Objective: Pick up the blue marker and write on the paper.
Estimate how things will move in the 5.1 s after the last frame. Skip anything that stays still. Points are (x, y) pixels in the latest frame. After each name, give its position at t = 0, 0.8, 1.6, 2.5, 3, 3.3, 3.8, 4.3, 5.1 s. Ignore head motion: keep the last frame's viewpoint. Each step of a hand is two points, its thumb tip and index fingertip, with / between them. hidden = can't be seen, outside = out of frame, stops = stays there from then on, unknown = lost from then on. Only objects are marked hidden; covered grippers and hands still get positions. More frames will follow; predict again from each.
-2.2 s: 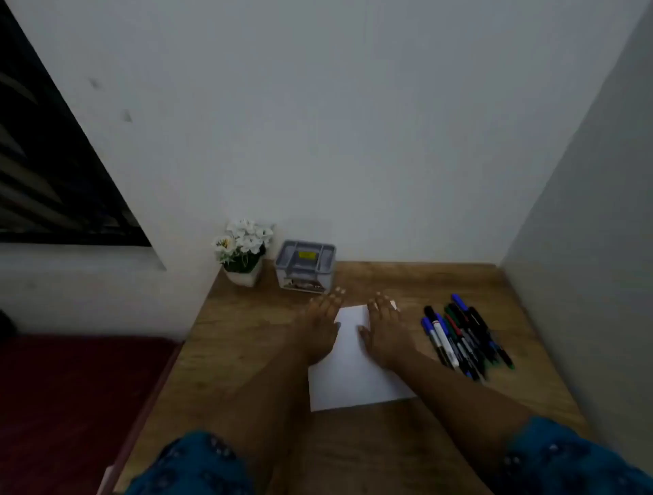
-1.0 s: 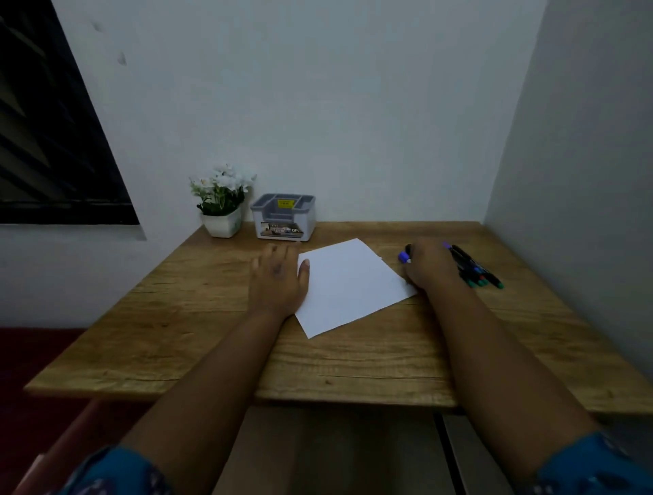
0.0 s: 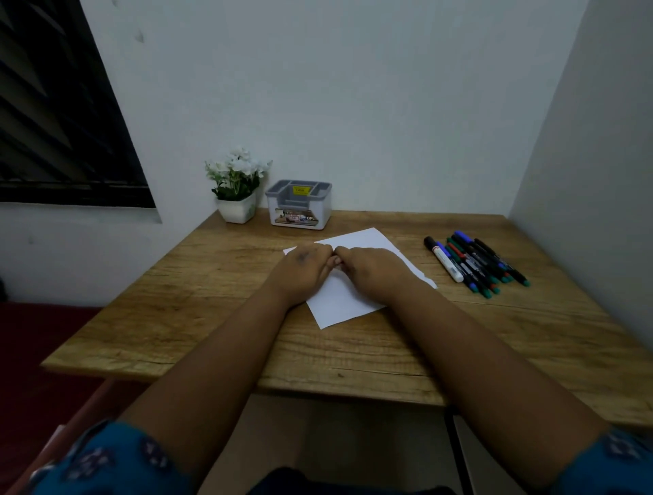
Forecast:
white sheet of paper: (352, 284) (371, 282) (379, 284) stops
thick blue marker: (347, 259) (346, 221) (323, 251) (330, 251) (331, 251) (331, 252) (332, 250) (333, 251) (336, 246)
thick blue marker cap: (319, 246) (282, 256) (293, 255) stops
left hand: (337, 255)/(325, 265) (307, 278)/(289, 267) (295, 285)/(297, 269) (295, 286)/(294, 264) (293, 287)/(294, 264) (294, 287)/(293, 264) (300, 284)/(294, 265) stops
right hand: (339, 259)/(338, 258) (327, 215)/(318, 234) (303, 275)/(299, 273) (312, 274)/(308, 275) (313, 275)/(309, 275) (313, 276)/(310, 276) (314, 273)/(309, 272) (314, 276)/(311, 274) (317, 265)/(315, 267)

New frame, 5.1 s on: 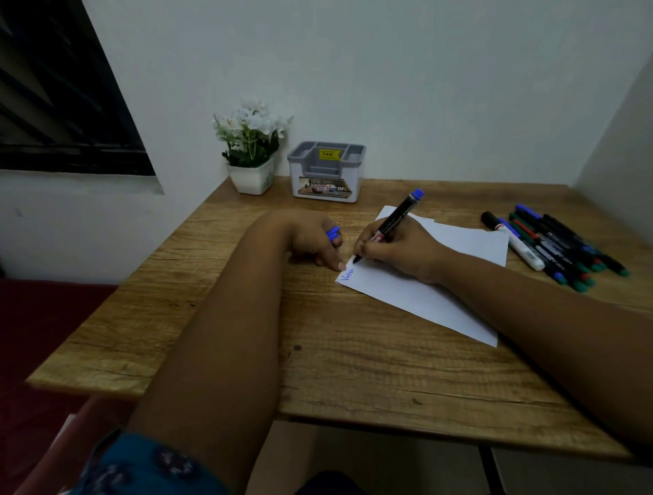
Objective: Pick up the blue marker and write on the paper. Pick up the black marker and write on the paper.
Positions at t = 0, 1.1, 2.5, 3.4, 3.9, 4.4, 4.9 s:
thick blue marker: (389, 226) (421, 169) (397, 182) (334, 144) (316, 120) (315, 144) (315, 144)
thick blue marker cap: (333, 233) (341, 212) (348, 184) (337, 110) (321, 94) (311, 128) (311, 128)
left hand: (340, 271)/(333, 248) (353, 226)/(349, 229) (374, 181)/(368, 186) (299, 173)/(281, 171) (312, 184)/(308, 179) (311, 188)/(306, 178) (392, 187)/(387, 178)
right hand: (360, 248)/(357, 250) (388, 167)/(402, 183) (381, 181)/(376, 181) (335, 142)/(342, 74) (324, 113)/(316, 81) (347, 114)/(342, 83) (514, 212)/(513, 209)

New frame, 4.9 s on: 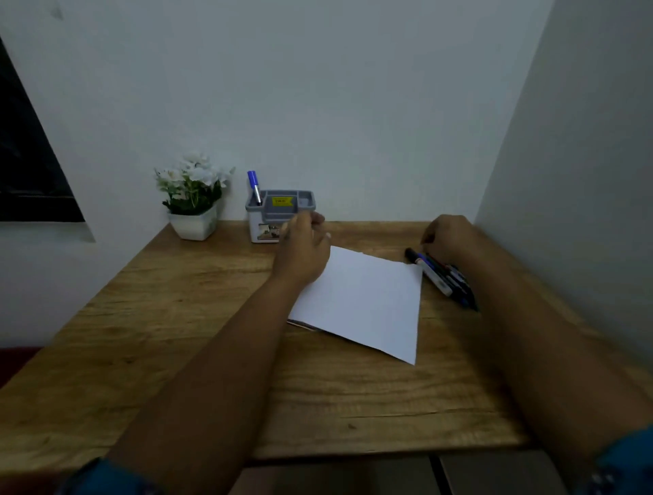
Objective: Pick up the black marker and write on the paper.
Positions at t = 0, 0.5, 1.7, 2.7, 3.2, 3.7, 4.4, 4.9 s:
white-barreled black marker: (428, 272) (414, 257) (335, 249) (351, 271) (332, 229) (322, 264) stops
black marker cap: (411, 255) (397, 240) hidden (265, 257) hidden hidden hidden hidden
left hand: (326, 232)/(322, 224) (327, 236)/(329, 230) (310, 220)/(317, 240) (271, 247)/(274, 253) (303, 295)/(306, 273) (290, 296)/(303, 279) stops
right hand: (427, 248)/(427, 246) (404, 248)/(410, 253) (320, 241)/(325, 244) (343, 239)/(332, 247) (306, 243)/(299, 241) (303, 288)/(302, 283) stops

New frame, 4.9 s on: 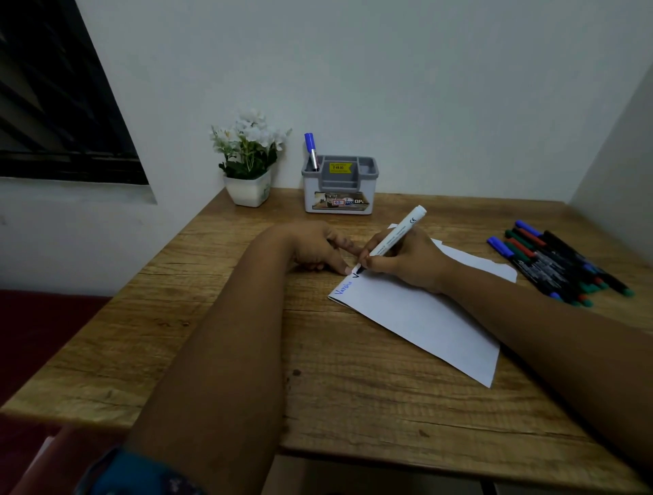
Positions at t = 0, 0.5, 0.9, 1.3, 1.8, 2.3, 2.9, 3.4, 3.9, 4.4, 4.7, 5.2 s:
white-barreled black marker: (392, 239) (393, 237) (399, 231) (397, 235) (398, 235) (401, 233) (439, 179) (429, 183) (409, 190) (382, 203) (370, 201) (365, 182)
black marker cap: hidden hidden hidden hidden hidden hidden (335, 226) (364, 193) (361, 194) (342, 196) (338, 190) (365, 147)
left hand: (348, 273)/(363, 255) (348, 272)/(364, 254) (350, 270)/(364, 255) (359, 266)/(365, 256) (356, 266)/(363, 255) (356, 266)/(365, 255) (342, 216)/(353, 223) (362, 188)/(371, 190) (386, 191)/(387, 190) (369, 195)/(366, 194) (360, 189)/(359, 189) (330, 172)/(317, 151)
right hand: (363, 260)/(361, 257) (365, 260)/(363, 255) (369, 253)/(369, 250) (369, 256)/(368, 253) (371, 254)/(370, 251) (373, 253)/(374, 250) (408, 176)/(424, 189) (421, 173)/(418, 180) (390, 192)/(404, 192) (388, 200)/(391, 193) (382, 197)/(382, 202) (363, 191)/(364, 119)

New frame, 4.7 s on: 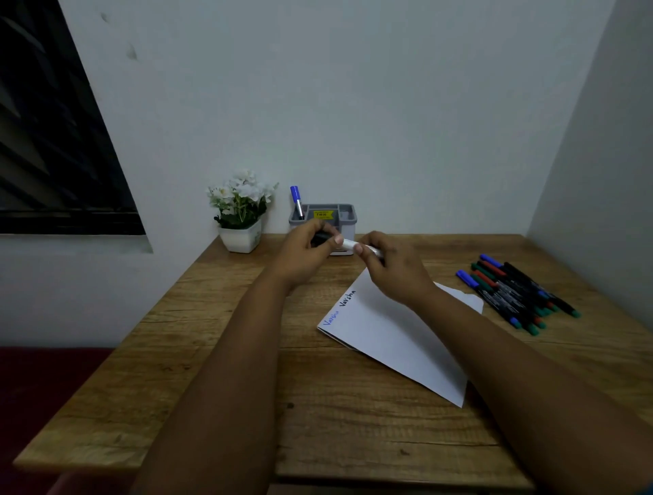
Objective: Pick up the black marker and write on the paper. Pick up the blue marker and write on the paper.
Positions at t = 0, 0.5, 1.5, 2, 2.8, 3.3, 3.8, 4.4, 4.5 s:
white sheet of paper: (401, 325) (401, 325) (401, 325) (401, 325) (401, 325) (401, 325) (401, 325) (405, 361) (409, 363)
white-barreled black marker: (350, 245) (344, 227) (347, 203) stops
black marker cap: (321, 238) (342, 200) (347, 187) stops
slim blue marker with teal end: (488, 299) hidden hidden (488, 298) (441, 256) (393, 255) (414, 289) (411, 268) (409, 265)
slim blue marker cap: (466, 279) hidden hidden (463, 274) (428, 224) (374, 242) (357, 258) (337, 276) (338, 278)
left hand: (340, 236)/(339, 236) (313, 222)/(302, 205) (328, 236)/(326, 236) (392, 257)/(381, 274) (379, 245)/(375, 249) (371, 241)/(380, 247) (316, 245)/(323, 257) (363, 316)/(347, 295) (361, 314)/(345, 295)
right hand: (358, 243)/(360, 246) (343, 237)/(340, 178) (391, 183)/(380, 164) (470, 282)/(470, 278) (428, 227)/(427, 226) (380, 249)/(378, 258) (397, 252)/(386, 263) (380, 253)/(380, 266) (377, 260)/(377, 277)

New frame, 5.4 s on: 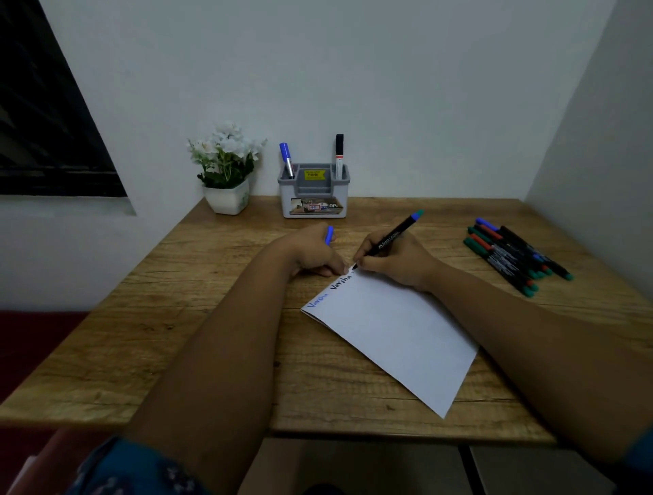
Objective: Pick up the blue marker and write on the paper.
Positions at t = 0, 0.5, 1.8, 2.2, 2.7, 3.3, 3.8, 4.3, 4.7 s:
slim blue marker with teal end: (389, 239) (391, 237) (394, 236) (399, 233) (408, 225) (402, 208) (389, 209) (379, 208) (378, 209)
slim blue marker cap: (330, 235) (329, 234) (330, 234) (330, 234) (331, 234) (329, 198) (323, 196) (334, 196) (345, 195)
left hand: (348, 274)/(339, 242) (346, 273)/(337, 241) (346, 274)/(337, 238) (346, 273)/(337, 238) (345, 273)/(342, 241) (333, 185)/(344, 190) (320, 187)/(331, 188) (331, 184)/(339, 189) (348, 186)/(352, 191)
right hand: (362, 263)/(359, 261) (365, 262)/(362, 261) (367, 258)/(367, 258) (370, 253)/(371, 256) (373, 243)/(379, 247) (405, 200)/(378, 198) (380, 203)/(379, 205) (378, 205)/(377, 206) (372, 212)/(369, 202)

